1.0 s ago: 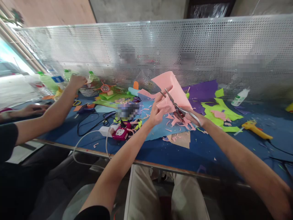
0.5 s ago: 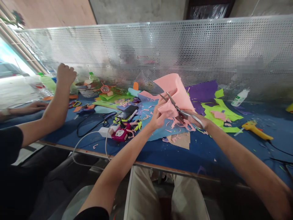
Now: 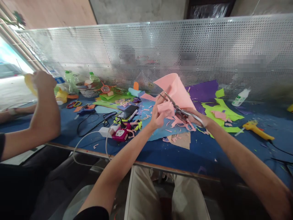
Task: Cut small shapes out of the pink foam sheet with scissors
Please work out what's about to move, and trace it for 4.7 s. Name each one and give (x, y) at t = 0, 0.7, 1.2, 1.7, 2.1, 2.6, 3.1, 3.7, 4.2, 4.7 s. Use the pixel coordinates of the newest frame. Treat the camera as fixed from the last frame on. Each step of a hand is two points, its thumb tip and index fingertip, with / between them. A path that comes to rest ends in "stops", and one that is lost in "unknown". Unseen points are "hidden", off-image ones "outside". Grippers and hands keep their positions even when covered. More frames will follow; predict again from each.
metal scissors: (177, 108) (177, 108) (179, 106) (199, 102) (212, 100) (210, 106) (198, 111) (202, 111) (196, 113) hidden
small pink foam piece: hidden hidden (169, 108) (166, 103) (170, 101) (185, 105) (183, 113) (183, 114) (184, 116) (182, 114)
left hand: (169, 111)/(173, 102) (169, 111)/(172, 97) (174, 111)/(176, 105) (167, 104)/(167, 108) (172, 104)/(171, 103) (186, 107)/(182, 109) (184, 113)/(180, 115) (182, 114)/(176, 118) (184, 117)/(178, 119) (182, 115)/(179, 116)
right hand: (191, 119)/(183, 122) (192, 118)/(186, 122) (187, 112)/(184, 116) unknown

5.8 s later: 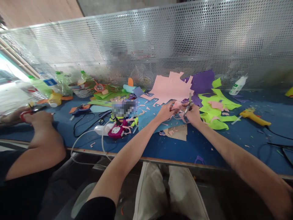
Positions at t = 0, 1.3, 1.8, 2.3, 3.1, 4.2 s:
metal scissors: (189, 106) hidden (191, 105) (187, 108) (185, 110) (184, 109)
small pink foam piece: (177, 106) (177, 104) (176, 106) (165, 97) (172, 100) (172, 103)
left hand: (178, 111)/(178, 105) (177, 105)/(176, 104) (179, 105)/(179, 106) (168, 97)/(167, 97) (175, 101)/(175, 102) (176, 102)/(173, 107)

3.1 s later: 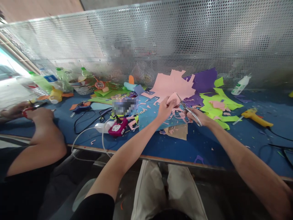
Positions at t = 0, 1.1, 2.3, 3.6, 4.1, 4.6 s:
left hand: (177, 99)/(176, 101) (177, 100)/(174, 106) (178, 102)/(177, 106) (174, 103)/(171, 107) stops

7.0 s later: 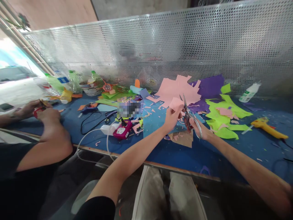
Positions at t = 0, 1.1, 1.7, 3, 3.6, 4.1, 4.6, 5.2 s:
right hand: (191, 120)/(186, 125) (189, 121)/(186, 123) (190, 121)/(187, 124) (198, 122)/(197, 125) (197, 123)/(194, 125) (193, 121)/(197, 124) (191, 121)/(193, 124) (197, 122)/(193, 125)

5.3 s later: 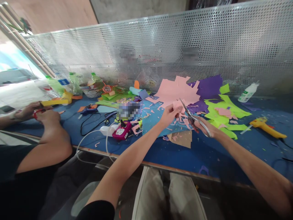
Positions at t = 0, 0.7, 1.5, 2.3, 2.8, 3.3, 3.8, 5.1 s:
metal scissors: (188, 113) (188, 114) (188, 113) (188, 114) (188, 113) (188, 114) (189, 115) (204, 103)
right hand: (195, 122)/(192, 125) (194, 123)/(190, 125) (192, 123)/(191, 125) (194, 124)/(192, 126) (193, 122)/(193, 125) (194, 123)/(191, 125) (193, 123)/(191, 125) (195, 111)/(195, 115)

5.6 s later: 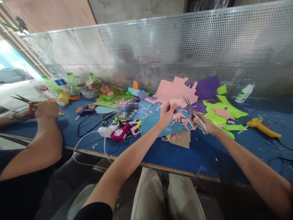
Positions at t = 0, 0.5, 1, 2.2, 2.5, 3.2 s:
metal scissors: (191, 111) (188, 114) stops
small pink foam piece: (176, 104) (178, 106) (177, 108) (179, 109) stops
left hand: (177, 103)/(178, 107) (182, 107)/(180, 112) (181, 110)/(179, 116) (185, 111)/(182, 117) (184, 111)/(182, 117) (183, 110)/(182, 114)

